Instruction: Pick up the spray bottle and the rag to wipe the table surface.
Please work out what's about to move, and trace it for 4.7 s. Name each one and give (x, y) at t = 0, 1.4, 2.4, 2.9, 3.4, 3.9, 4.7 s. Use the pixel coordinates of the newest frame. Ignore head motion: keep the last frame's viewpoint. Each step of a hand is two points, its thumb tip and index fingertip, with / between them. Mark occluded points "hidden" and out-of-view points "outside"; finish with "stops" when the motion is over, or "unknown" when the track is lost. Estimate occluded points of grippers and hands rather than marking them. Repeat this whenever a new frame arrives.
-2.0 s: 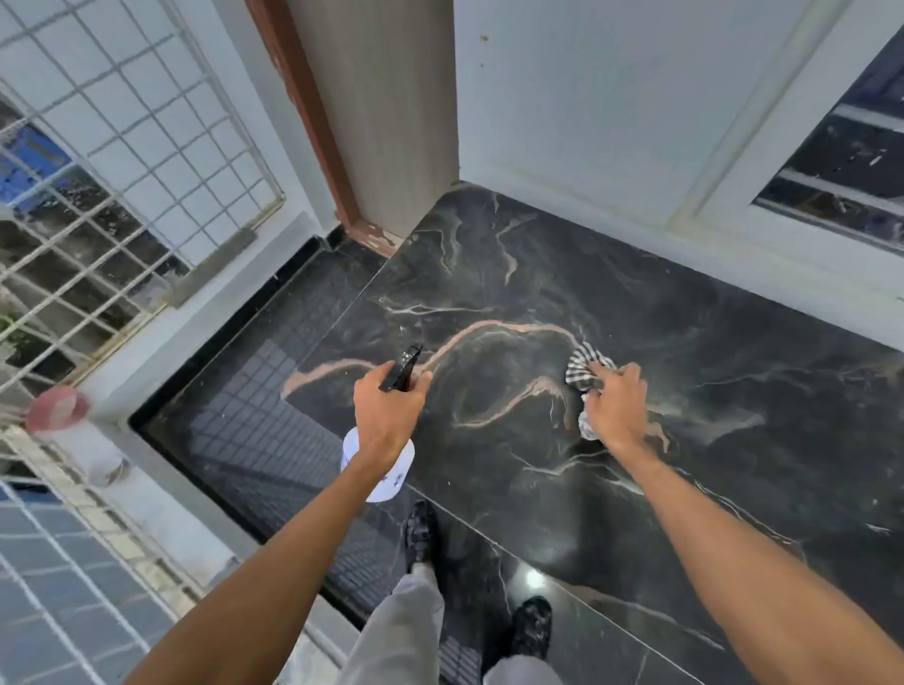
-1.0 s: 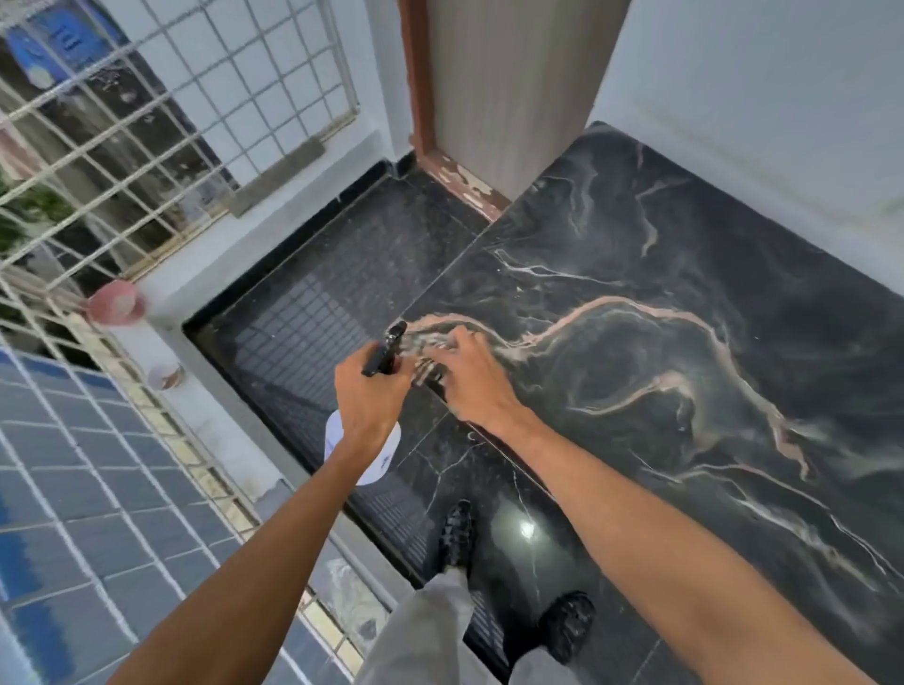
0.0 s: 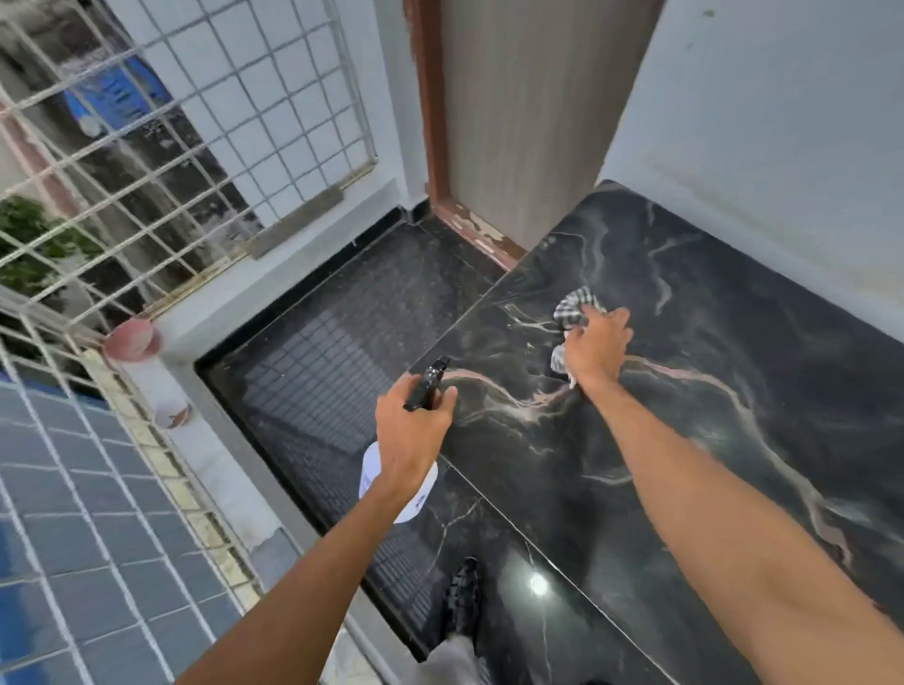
white spray bottle with black nozzle: (404, 449) (627, 644) (666, 612) (617, 554) (619, 559) outside outside
black and white striped rag: (573, 319) (811, 628) outside (743, 516) (680, 560) outside outside
left hand: (450, 389)/(438, 407) (698, 584)/(682, 614) (773, 605)/(742, 615) (697, 524)/(677, 541) (700, 535)/(678, 548) outside outside
right hand: (583, 332)/(578, 313) (833, 677)/(817, 620) outside (763, 551)/(755, 503) (684, 609)/(690, 555) outside outside

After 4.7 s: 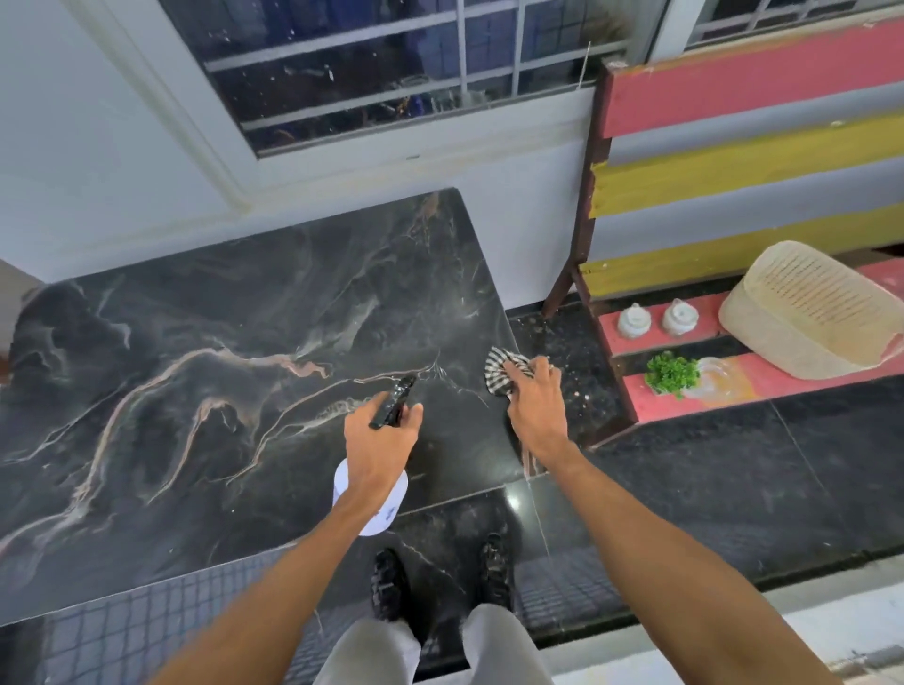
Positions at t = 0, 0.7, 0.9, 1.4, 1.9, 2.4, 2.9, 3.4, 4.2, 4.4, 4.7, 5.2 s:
white spray bottle with black nozzle: (374, 463) (299, 392) (258, 366) (221, 336) (256, 309) (303, 328) (193, 379) (69, 451) (149, 596) (126, 628) outside outside
black and white striped rag: (504, 373) (364, 348) (373, 287) (288, 301) (392, 204) (444, 241) (346, 257) (169, 388) (338, 461) (330, 469) (199, 505) outside
left hand: (416, 407)/(412, 416) (329, 335)/(322, 349) (286, 311)/(279, 328) (249, 289)/(239, 303) (284, 264)/(274, 276) (325, 279)/(314, 294) (211, 321)/(207, 342) (94, 386)/(85, 406) (179, 509)/(163, 544) (155, 539)/(143, 578) (55, 590)/(42, 631) outside
right hand: (525, 395)/(513, 361) (389, 359)/(366, 337) (388, 306)/(379, 285) (307, 308)/(277, 292) (407, 216)/(397, 192) (465, 252)/(447, 234) (350, 259)/(351, 245) (196, 393)/(162, 385) (374, 460)/(334, 459) (342, 496)/(332, 466) (198, 528)/(203, 494) outside

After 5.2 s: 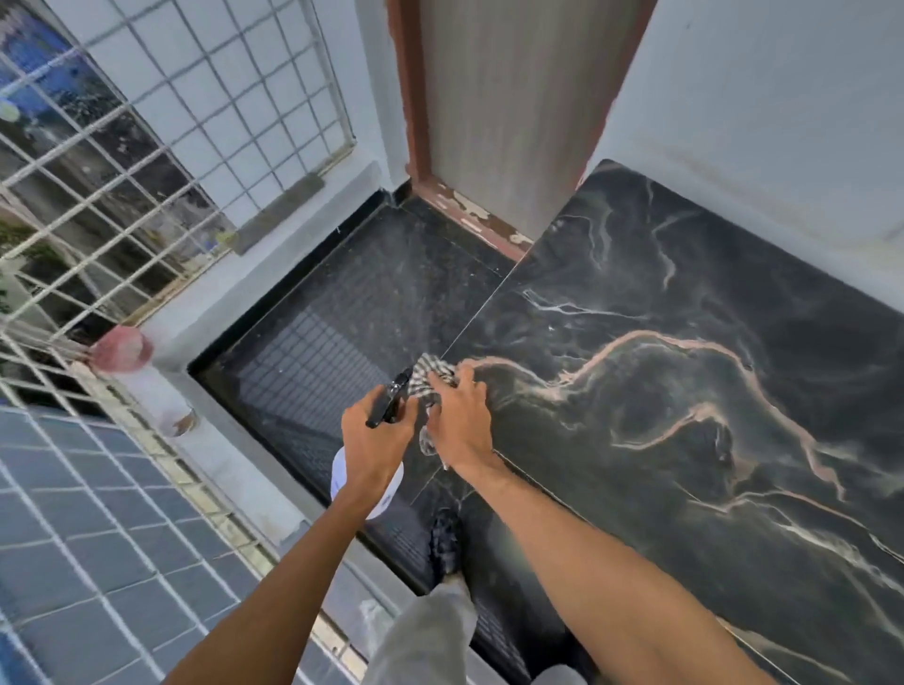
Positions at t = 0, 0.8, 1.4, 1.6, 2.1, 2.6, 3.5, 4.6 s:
white spray bottle with black nozzle: (371, 452) (361, 433) (538, 535) (632, 584) (720, 621) (691, 598) outside outside
black and white striped rag: (429, 384) (435, 367) (721, 501) (824, 584) (824, 651) (752, 572) outside outside
left hand: (413, 398)/(411, 414) (401, 377)/(393, 398) (599, 487)/(581, 520) (702, 542)/(692, 578) (798, 597)/(808, 635) (770, 585)/(793, 617) outside outside
right hand: (444, 408)/(432, 377) (462, 378)/(432, 358) (746, 529)/(721, 486) (842, 626)/(822, 572) outside/(826, 642) (758, 608)/(753, 554) outside outside

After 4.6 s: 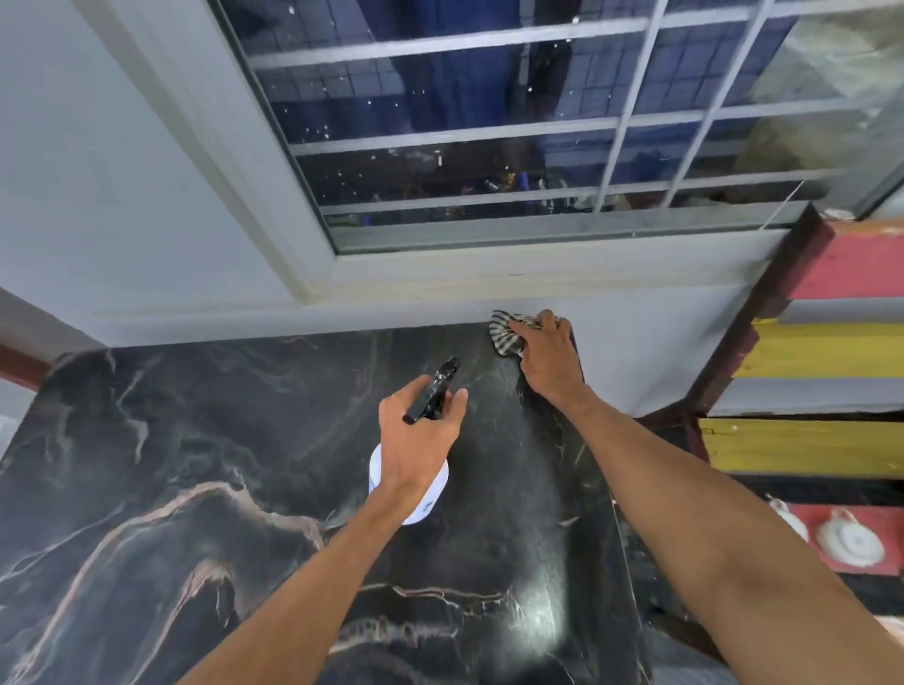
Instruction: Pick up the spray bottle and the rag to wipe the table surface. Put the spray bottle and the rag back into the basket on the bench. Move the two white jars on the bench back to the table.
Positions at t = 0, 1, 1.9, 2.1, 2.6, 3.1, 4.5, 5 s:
white spray bottle with black nozzle: (414, 452) (864, 664) outside outside outside stops
black and white striped rag: (508, 333) outside outside outside outside stops
small white ceramic jar with handle: (788, 523) (788, 523) (788, 523) (788, 523) (785, 524) (781, 526) (161, 473) (166, 462)
small white ceramic jar with handle: (850, 540) (850, 540) (850, 540) (850, 540) (850, 540) (838, 534) (353, 458) (355, 448)
left hand: (459, 389)/(450, 411) outside outside outside (901, 513)/outside (793, 551)/(772, 512) (184, 496)/(163, 459) (189, 487)/(169, 448)
right hand: (532, 352)/(515, 322) outside outside outside outside (819, 551)/(849, 526) (327, 488)/(358, 457) (329, 480)/(368, 436)

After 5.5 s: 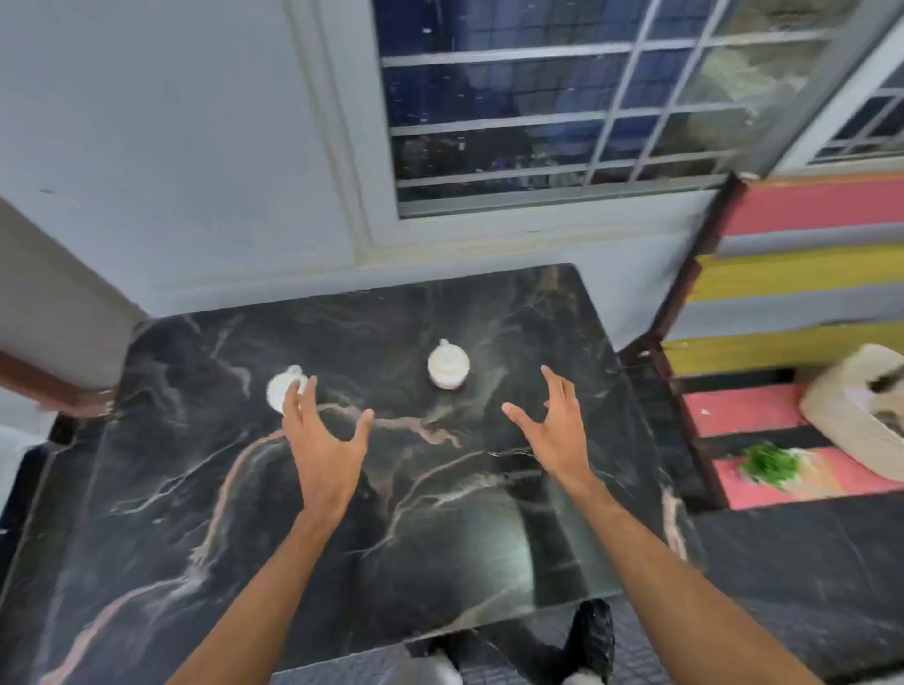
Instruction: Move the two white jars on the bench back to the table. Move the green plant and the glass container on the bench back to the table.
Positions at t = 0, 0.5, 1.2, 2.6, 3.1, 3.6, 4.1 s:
small green potted plant: (768, 465) (768, 465) (768, 467) (378, 341) (370, 323) stops
round clear glass container: (808, 472) (808, 472) (810, 473) (460, 468) (402, 456) (390, 448) (390, 445)
left hand: (371, 414)/(316, 380) (762, 474)/(748, 435) (785, 496)/(764, 450) (396, 369)/(372, 337) (382, 352)/(365, 328) (382, 349)/(363, 326) (383, 349)/(354, 324)
right hand: (504, 406)/(543, 369) (844, 485)/(849, 472) (817, 482)/(829, 482) (487, 485)/(485, 478) (432, 471)/(424, 462) (411, 460)/(413, 453) (413, 447)/(417, 452)

